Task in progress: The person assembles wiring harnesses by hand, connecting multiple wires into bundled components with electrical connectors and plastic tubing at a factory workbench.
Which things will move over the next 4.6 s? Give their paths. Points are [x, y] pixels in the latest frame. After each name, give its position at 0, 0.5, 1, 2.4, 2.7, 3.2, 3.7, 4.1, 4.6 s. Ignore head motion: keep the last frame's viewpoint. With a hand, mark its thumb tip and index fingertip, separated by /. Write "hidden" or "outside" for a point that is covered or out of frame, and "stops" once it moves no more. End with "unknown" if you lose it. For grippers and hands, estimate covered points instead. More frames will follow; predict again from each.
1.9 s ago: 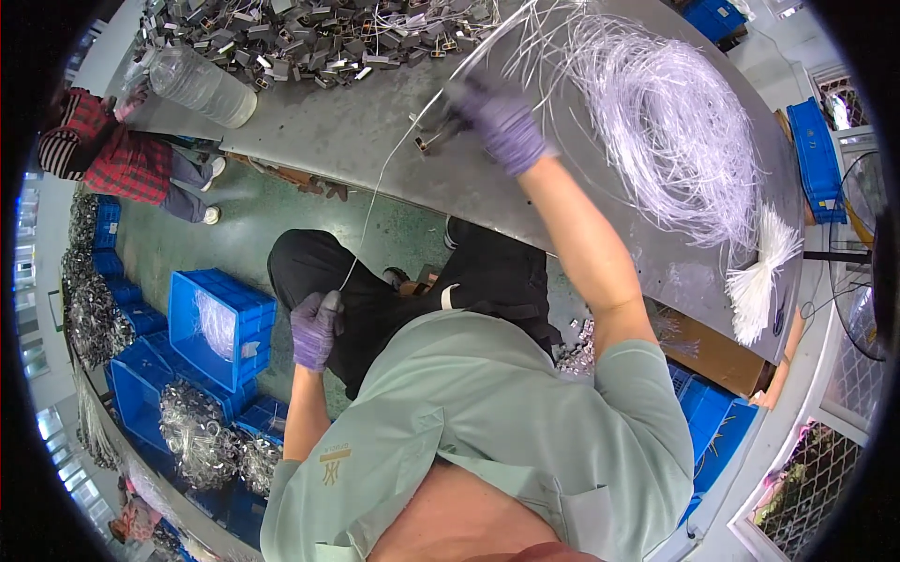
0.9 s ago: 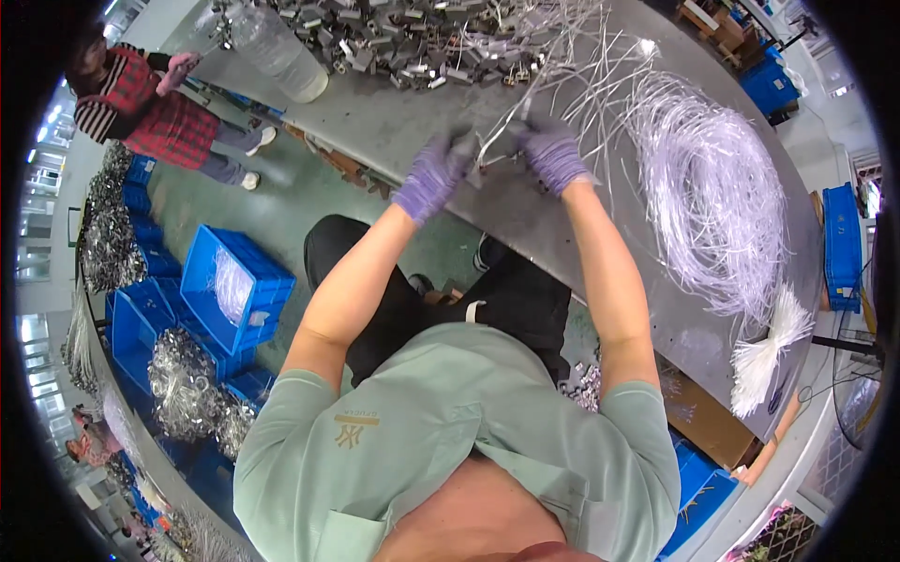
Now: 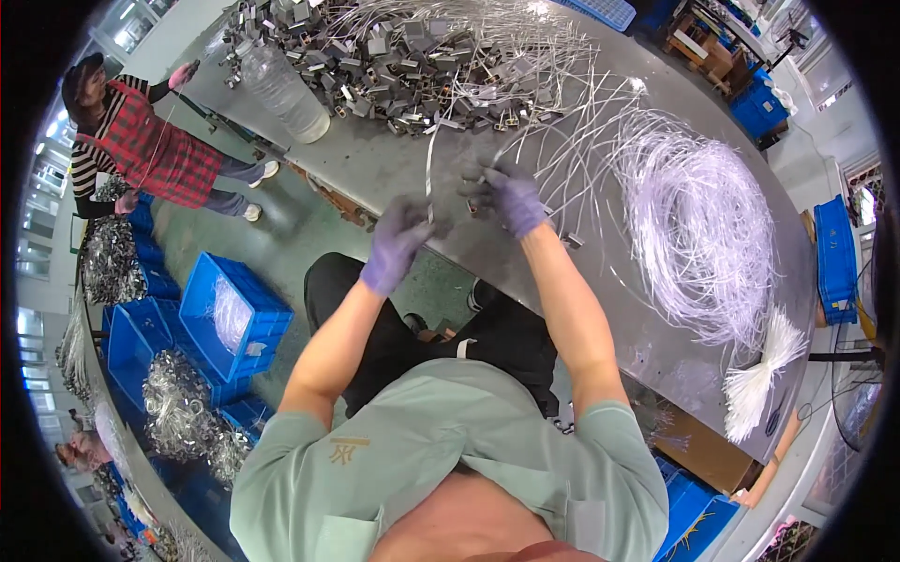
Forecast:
white wire with metal connector: [429, 162] [393, 220] [397, 219] [449, 198] [463, 180] hidden hidden hidden hidden
clear plastic tube: [517, 138] [513, 99] [565, 105] [498, 139] [507, 123] hidden hidden hidden hidden
clear plastic tube: hidden hidden hidden hidden hidden hidden hidden [603, 151] [479, 138]
left hand: [429, 224]/[431, 202] [320, 332]/[319, 320] [311, 331]/[308, 315] [396, 249]/[416, 243] [419, 221]/[430, 214] [381, 249]/[380, 230] [366, 240]/[369, 231] [450, 105]/[461, 110] [358, 258]/[364, 279]
right hand: [487, 168]/[479, 159] [481, 111]/[479, 103] [547, 103]/[542, 96] [422, 243]/[430, 256] [424, 236]/[438, 250] [616, 166]/[619, 172] [609, 160]/[609, 169] [593, 166]/[586, 167] [442, 169]/[439, 164]

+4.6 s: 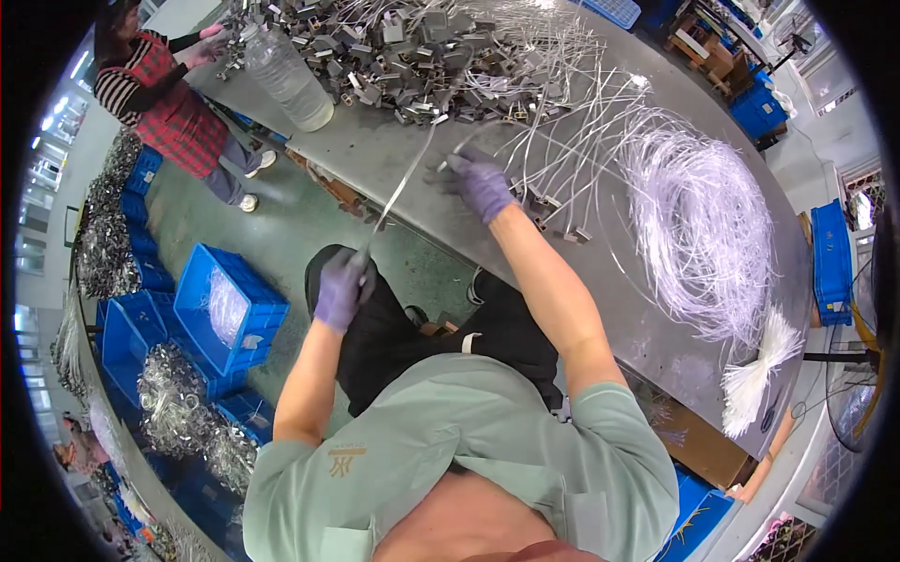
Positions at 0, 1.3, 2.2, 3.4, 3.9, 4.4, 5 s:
white wire with metal connector: [404, 183] [404, 217] [454, 198] hidden hidden hidden hidden
clear plastic tube: [485, 129] [507, 100] [552, 141] hidden hidden hidden hidden
clear plastic tube: hidden hidden hidden [699, 207] [631, 222] [609, 204] [520, 128]
left hand: [362, 250]/[367, 272] [315, 322]/[315, 342] [405, 233]/[414, 243] [389, 243]/[392, 235] [464, 96]/[452, 68] [440, 99]/[444, 93] [408, 218]/[402, 222]
right hand: [447, 160]/[444, 155] [467, 149]/[452, 145] [424, 225]/[431, 229] [740, 226]/[728, 217] [601, 254]/[599, 251] [569, 236]/[565, 229] [481, 145]/[472, 144]

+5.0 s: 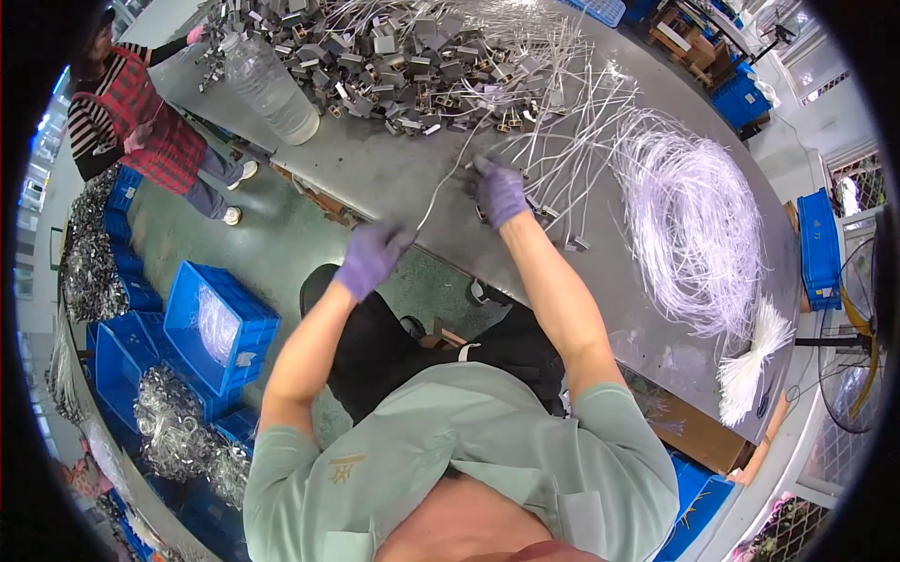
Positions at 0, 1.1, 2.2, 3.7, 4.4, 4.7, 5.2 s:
white wire with metal connector: [449, 174] [424, 219] [487, 202] hidden hidden hidden hidden
clear plastic tube: [517, 138] [518, 116] [590, 147] hidden hidden hidden hidden
clear plastic tube: hidden hidden hidden hidden [672, 191] [621, 184] [582, 182]
left hand: [409, 235]/[402, 239] [364, 340]/[356, 350] [418, 263]/[408, 277] [327, 268]/[329, 261] [347, 276]/[350, 267] [346, 282]/[349, 274] [418, 130]/[418, 104]
right hand: [478, 156]/[469, 155] [459, 176]/[452, 180] [462, 218]/[459, 225] [661, 256]/[668, 249] [678, 200]/[670, 194] [622, 197]/[614, 195] [561, 208]/[556, 202]

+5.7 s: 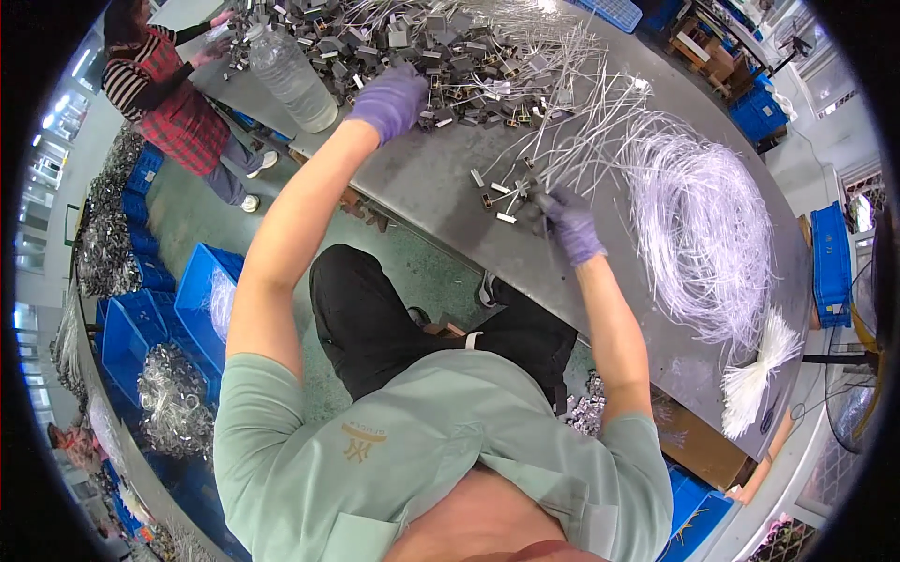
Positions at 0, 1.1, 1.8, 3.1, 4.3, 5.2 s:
white wire with metal connector: hidden [376, 227] [368, 250] [450, 196] [512, 183] hidden
clear plastic tube: [562, 169] [466, 133] [468, 132] [506, 121] [539, 125] hidden
left hand: [413, 103]/[413, 94] [313, 377]/[324, 372] [309, 388]/[317, 380] [385, 303]/[401, 288] [515, 234]/[509, 228] [419, 152]/[425, 146]
right hand: [537, 196]/[533, 195] [428, 156]/[425, 156] [438, 146]/[433, 143] [438, 217]/[443, 208] [517, 161]/[508, 154] [471, 178]/[461, 173]

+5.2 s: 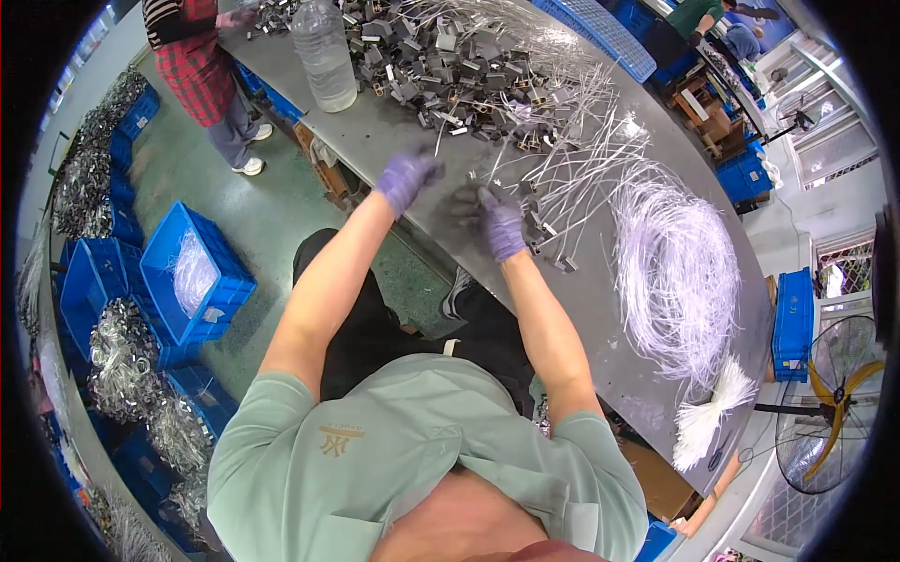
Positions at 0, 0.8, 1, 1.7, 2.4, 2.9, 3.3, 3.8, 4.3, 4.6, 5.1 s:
white wire with metal connector: [440, 135] [369, 227] [378, 224] [436, 217] [464, 204] [489, 191] hidden hidden hidden hidden hidden
clear plastic tube: [499, 157] [508, 130] [524, 135] [511, 123] [538, 145] [555, 144] hidden hidden hidden hidden hidden
clear plastic tube: hidden hidden hidden hidden hidden hidden hidden hidden [664, 249] [605, 243] [531, 196]
left hand: [437, 154]/[443, 149] [274, 348]/[273, 366] [271, 339]/[271, 359] [374, 289]/[369, 311] [430, 252]/[442, 232] [438, 190]/[452, 196] [423, 211]/[422, 190] [337, 238]/[341, 228] [343, 244]/[345, 233] [369, 255]/[372, 247] [473, 255]/[472, 255]
right hand: [480, 189]/[470, 183] [477, 142]/[470, 137] [497, 143]/[488, 138] [460, 186]/[447, 186] [497, 176]/[481, 181] [467, 205]/[463, 213] [595, 205]/[599, 199] [640, 282]/[644, 291] [672, 254]/[663, 253] [614, 232]/[604, 229] [497, 210]/[493, 215]

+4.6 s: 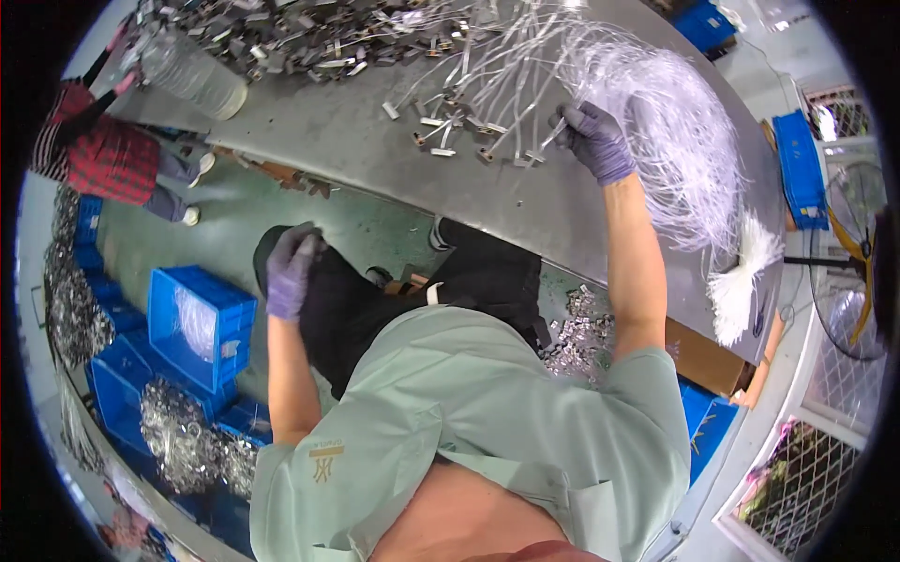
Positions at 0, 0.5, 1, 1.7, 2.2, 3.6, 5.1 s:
white wire with metal connector: hidden hidden hidden hidden [383, 131] [356, 188] [388, 135]
clear plastic tube: [562, 124] [452, 103] [427, 129] [455, 111] [434, 88] [508, 36] [485, 23]
left hand: [311, 239]/[314, 228] [411, 193]/[415, 192] [381, 169]/[391, 164] [354, 55]/[354, 39] [330, 184]/[325, 199] [281, 322]/[285, 346] [318, 226]/[332, 236]
right hand: [568, 109]/[557, 108] [419, 133]/[419, 140] [400, 182]/[401, 178] [439, 185]/[441, 171] [403, 131]/[399, 137] [492, 45]/[482, 44] [403, 101]/[404, 116]

